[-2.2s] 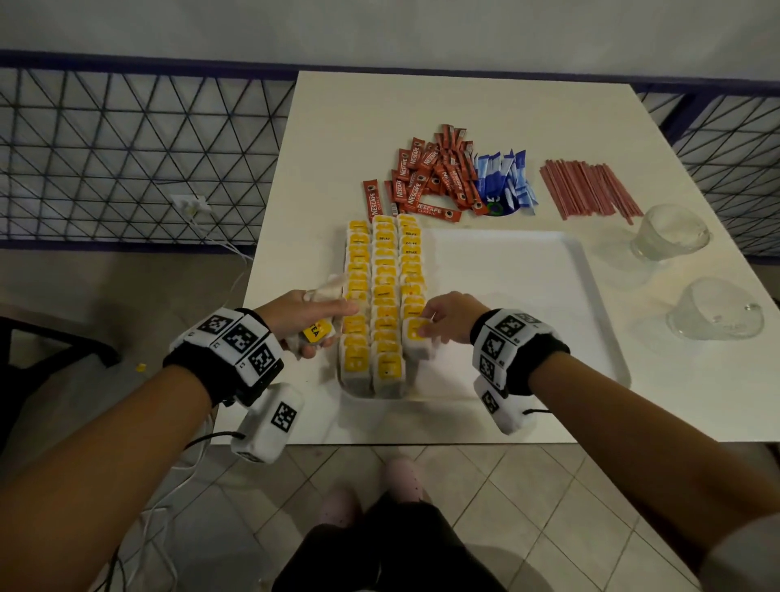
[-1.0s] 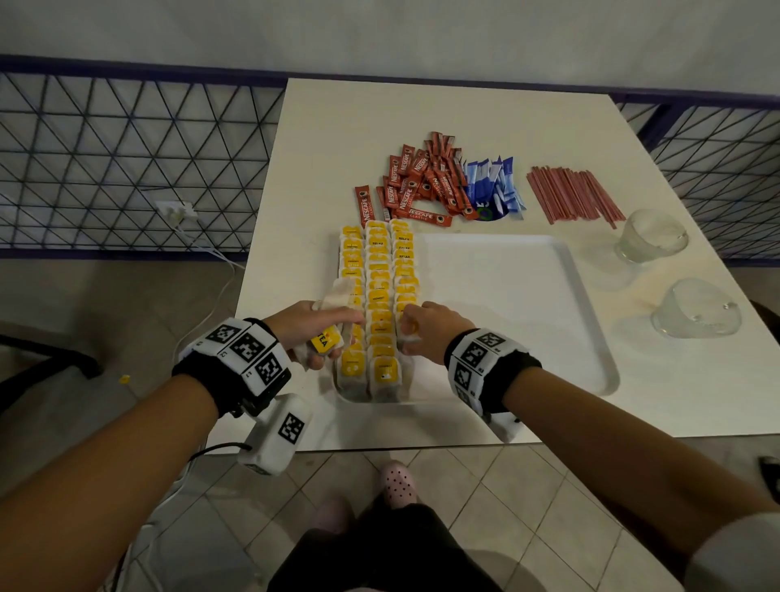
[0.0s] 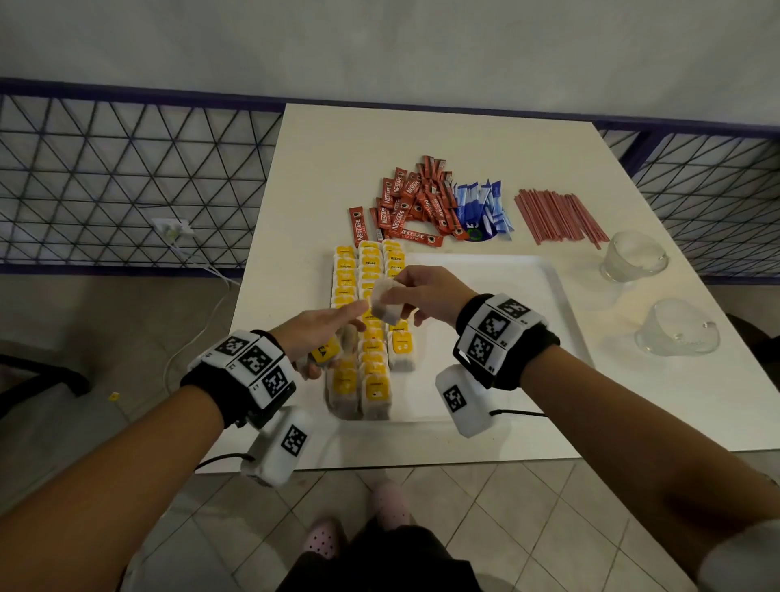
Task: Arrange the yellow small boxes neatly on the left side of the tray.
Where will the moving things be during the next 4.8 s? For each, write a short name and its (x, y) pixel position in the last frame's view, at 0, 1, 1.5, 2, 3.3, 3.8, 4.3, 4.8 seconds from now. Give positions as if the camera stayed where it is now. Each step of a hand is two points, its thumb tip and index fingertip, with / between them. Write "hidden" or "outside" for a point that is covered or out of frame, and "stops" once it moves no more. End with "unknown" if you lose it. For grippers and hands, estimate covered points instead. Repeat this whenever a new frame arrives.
yellow-label tea packet: (386, 299) (391, 332) (407, 376) (405, 356) (406, 369) stops
yellow-label tea packet: hidden hidden hidden hidden (388, 324) (407, 344) (407, 357) (413, 394)
yellow-label tea packet: (325, 350) (325, 363) (325, 369) (322, 374) (338, 338) hidden hidden hidden
left hand: (371, 298)/(365, 336) (407, 335)/(399, 338) (364, 334)/(350, 333) (361, 346)/(345, 345) (372, 306)/(370, 312) (424, 348)/(418, 334) (410, 352)/(406, 354) (381, 357)/(382, 352)
right hand: (380, 295)/(393, 296) (399, 332)/(400, 324) (405, 363)/(407, 359) (404, 345)/(407, 344) (397, 317)/(410, 319) (408, 332)/(418, 337) (407, 358)/(407, 348) (414, 388)/(416, 383)

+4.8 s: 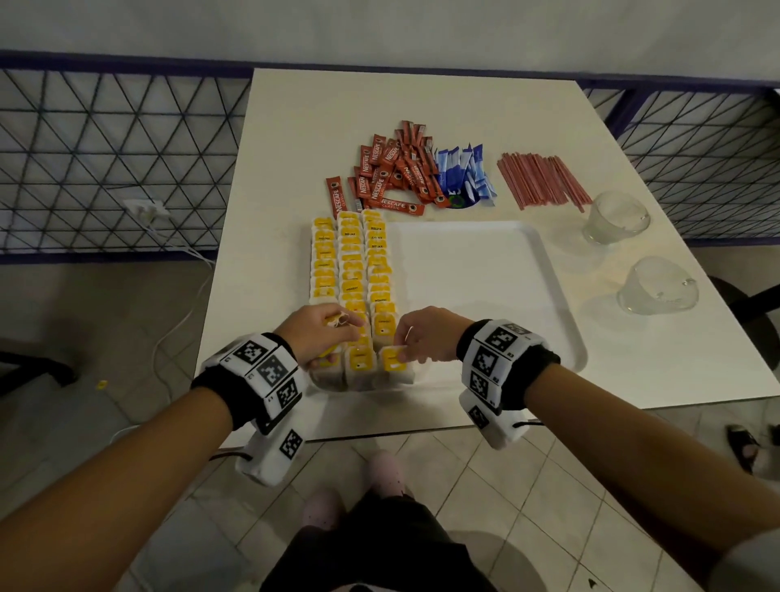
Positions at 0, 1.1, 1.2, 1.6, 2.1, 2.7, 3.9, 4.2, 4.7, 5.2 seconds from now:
yellow-label tea packet: (396, 363) (387, 338) (387, 338) (387, 338) (387, 338) (387, 338) hidden hidden hidden hidden
yellow-label tea packet: hidden (337, 317) (339, 308) (340, 294) (377, 296) (393, 360) (385, 353) (390, 354) (387, 343) (387, 343)
yellow-label tea packet: hidden hidden hidden hidden (323, 307) (337, 321) hidden hidden hidden (359, 296)
left hand: (362, 328)/(364, 322) (346, 261)/(364, 295) (345, 253)/(365, 290) (342, 240)/(364, 274) (340, 289)/(348, 290) (365, 334)/(361, 332) (404, 365)/(388, 341) (400, 364)/(386, 330) (400, 356)/(386, 324) (394, 322)/(381, 322)
right hand: (397, 357)/(399, 352) (351, 298)/(370, 315) (342, 310)/(363, 316) (342, 291)/(360, 286) (380, 288)/(396, 282) (389, 348)/(394, 344) (393, 344)/(392, 337) (393, 337)/(390, 332) (392, 327)/(392, 316) (358, 297)/(355, 286)

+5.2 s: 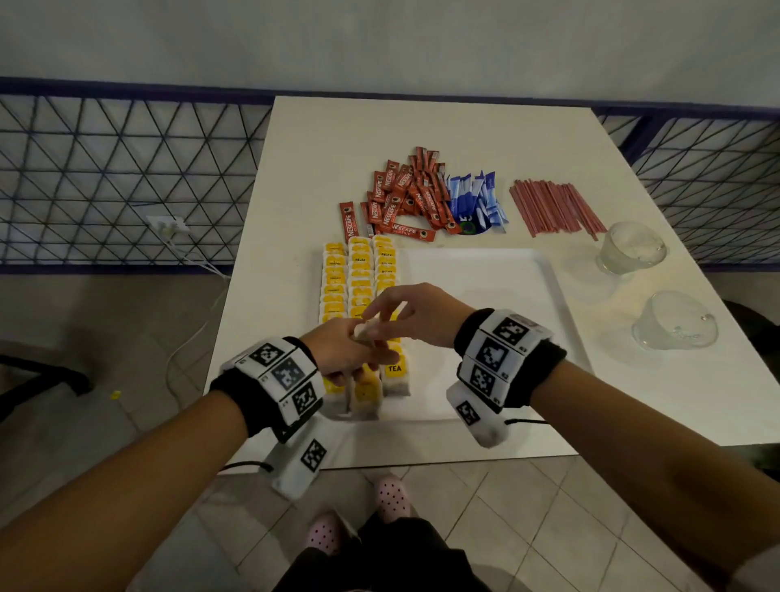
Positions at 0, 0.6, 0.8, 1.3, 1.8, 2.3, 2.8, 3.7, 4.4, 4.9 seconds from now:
yellow-label tea packet: (366, 330) (369, 306) (373, 313) (404, 360) (401, 375) (396, 391) (402, 382) (394, 394) stops
left hand: (400, 353)/(388, 352) (364, 319)/(363, 304) (380, 316)/(377, 313) (388, 327)/(396, 342) (393, 367)/(396, 364) (383, 385)/(378, 383) (416, 394)/(405, 362) (359, 272)/(389, 312) (350, 311)/(354, 305) (374, 343)/(375, 334)
right hand: (365, 327)/(363, 315) (372, 293)/(387, 297) (363, 282)/(379, 304) (400, 344)/(406, 340) (395, 364)/(398, 357) (391, 386)/(393, 377) (396, 373)/(397, 363) (360, 317)/(376, 323) (372, 329)/(378, 335) (373, 345)/(382, 341)

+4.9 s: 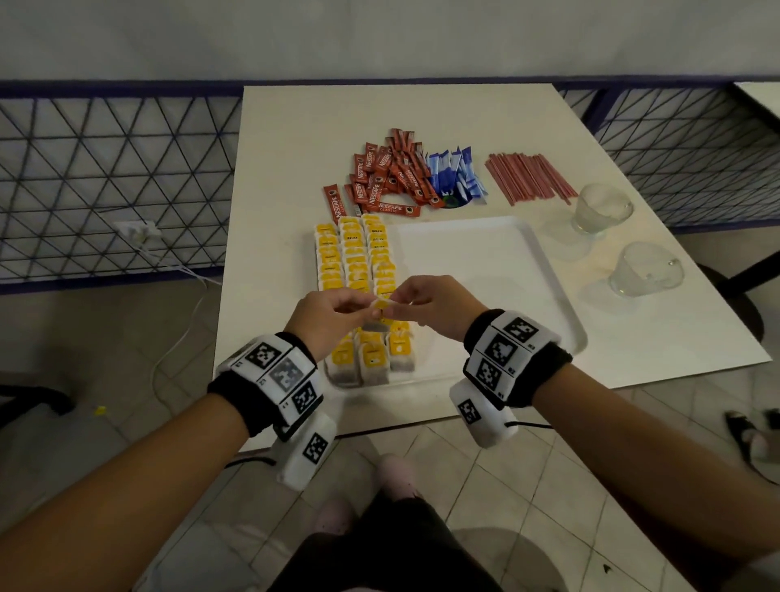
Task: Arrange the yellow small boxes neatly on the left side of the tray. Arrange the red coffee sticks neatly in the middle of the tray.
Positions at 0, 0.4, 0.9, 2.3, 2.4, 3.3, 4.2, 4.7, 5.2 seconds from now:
yellow-label tea packet: (381, 306) (400, 343) (397, 354) hidden hidden hidden (389, 391) stops
bunch of red coffee sticks: (413, 178) (413, 178) (413, 178) (413, 178) (413, 178) (387, 175) (431, 171) (452, 198) (440, 200)
left hand: (379, 308)/(379, 299) (410, 350)/(403, 340) (407, 353)/(393, 336) (379, 173)/(376, 173) (381, 179)/(379, 177) (357, 187)/(354, 190) (394, 152)/(395, 179) (420, 153)/(415, 175) (458, 187)/(454, 190)
right hand: (379, 308)/(387, 305) (403, 344)/(408, 343) (399, 347)/(402, 341) (404, 192)/(418, 172) (393, 188)/(415, 167) (393, 190)/(409, 159) (420, 150)/(422, 141) (419, 175)/(419, 166) (441, 154)/(429, 175)

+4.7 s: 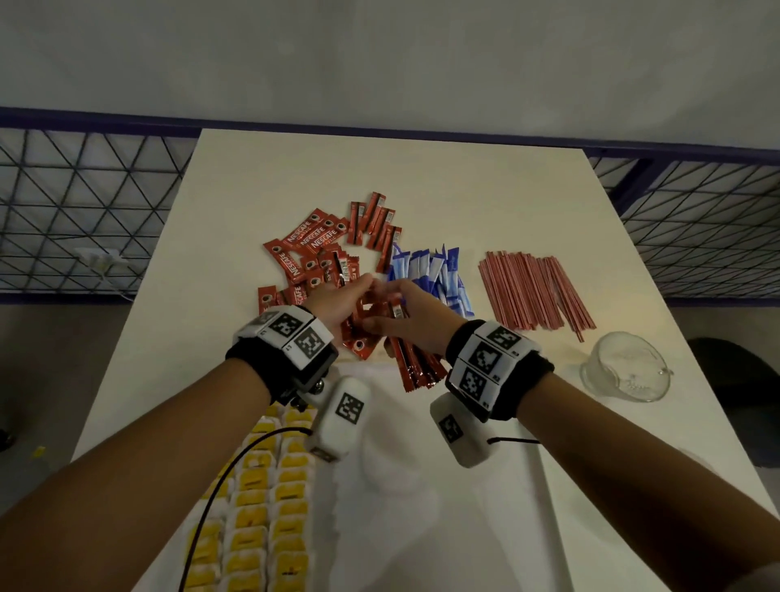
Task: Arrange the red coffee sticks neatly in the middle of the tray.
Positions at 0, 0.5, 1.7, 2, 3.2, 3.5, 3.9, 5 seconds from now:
bunch of red coffee sticks: (411, 348) (397, 343) (297, 333) (289, 360) (265, 365) (298, 368) (318, 376) (303, 353)
red Nescafe stick: hidden hidden (357, 337) (363, 363) (362, 375) stops
red Nescafe stick: hidden hidden hidden hidden hidden hidden (359, 349) (362, 384)
left hand: (376, 274)/(373, 293) (421, 333)/(418, 330) (346, 341)/(323, 345) (330, 362)/(312, 372) (300, 354)/(298, 353) (323, 359)/(337, 361) (351, 379)/(355, 380) (330, 362)/(314, 379)
right hand: (363, 320)/(372, 293) (403, 284)/(385, 307) (383, 350)/(382, 348) (389, 373)/(385, 369) (377, 378)/(399, 394) (367, 365)/(378, 378) (351, 352)/(360, 359) (404, 394)/(401, 395)

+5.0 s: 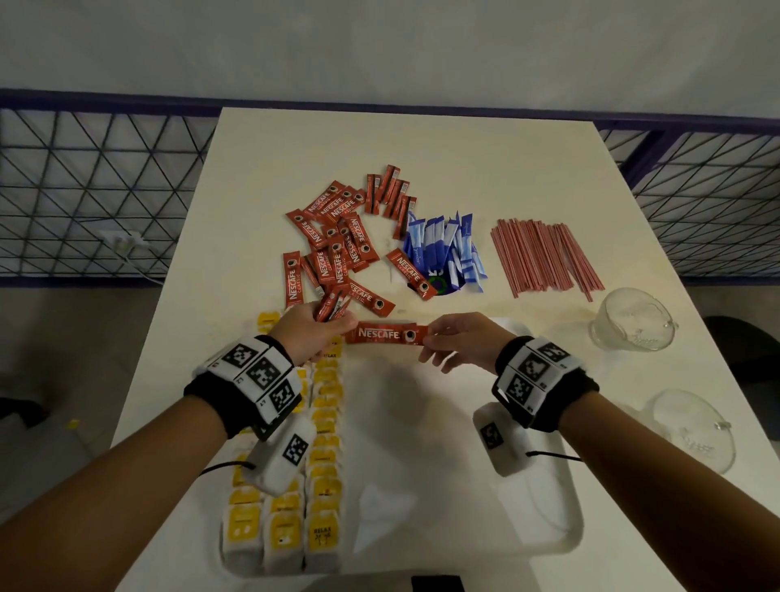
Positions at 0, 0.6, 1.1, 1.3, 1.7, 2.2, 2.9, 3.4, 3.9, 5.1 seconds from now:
bunch of red coffee sticks: (331, 305) (347, 305) (348, 308) (347, 308) (332, 325) (315, 326) (283, 318) (342, 342) (354, 342) (387, 340)
red Nescafe stick: (386, 333) (383, 352) (383, 348) (382, 348) (382, 349) (382, 349) (382, 349) (382, 349) (382, 349) hidden
red Nescafe stick: hidden hidden hidden hidden hidden (349, 317) (338, 383) (386, 376) (387, 379) (389, 372)
left hand: (356, 313)/(342, 328) (367, 316)/(356, 314) (366, 320)/(351, 308) (365, 321)/(356, 313) (361, 321)/(367, 326) (349, 328)/(338, 344) (323, 331)/(303, 342) (361, 354)/(344, 370) (369, 356)/(352, 340) (397, 360)/(386, 346)
right hand: (425, 344)/(422, 344) (406, 351)/(424, 360) (404, 350)/(420, 357) (406, 349)/(422, 357) (395, 326)/(401, 323) (363, 307)/(364, 307) (310, 356)/(316, 370) (418, 376)/(424, 377) (411, 378)/(420, 383) (405, 361)/(409, 343)

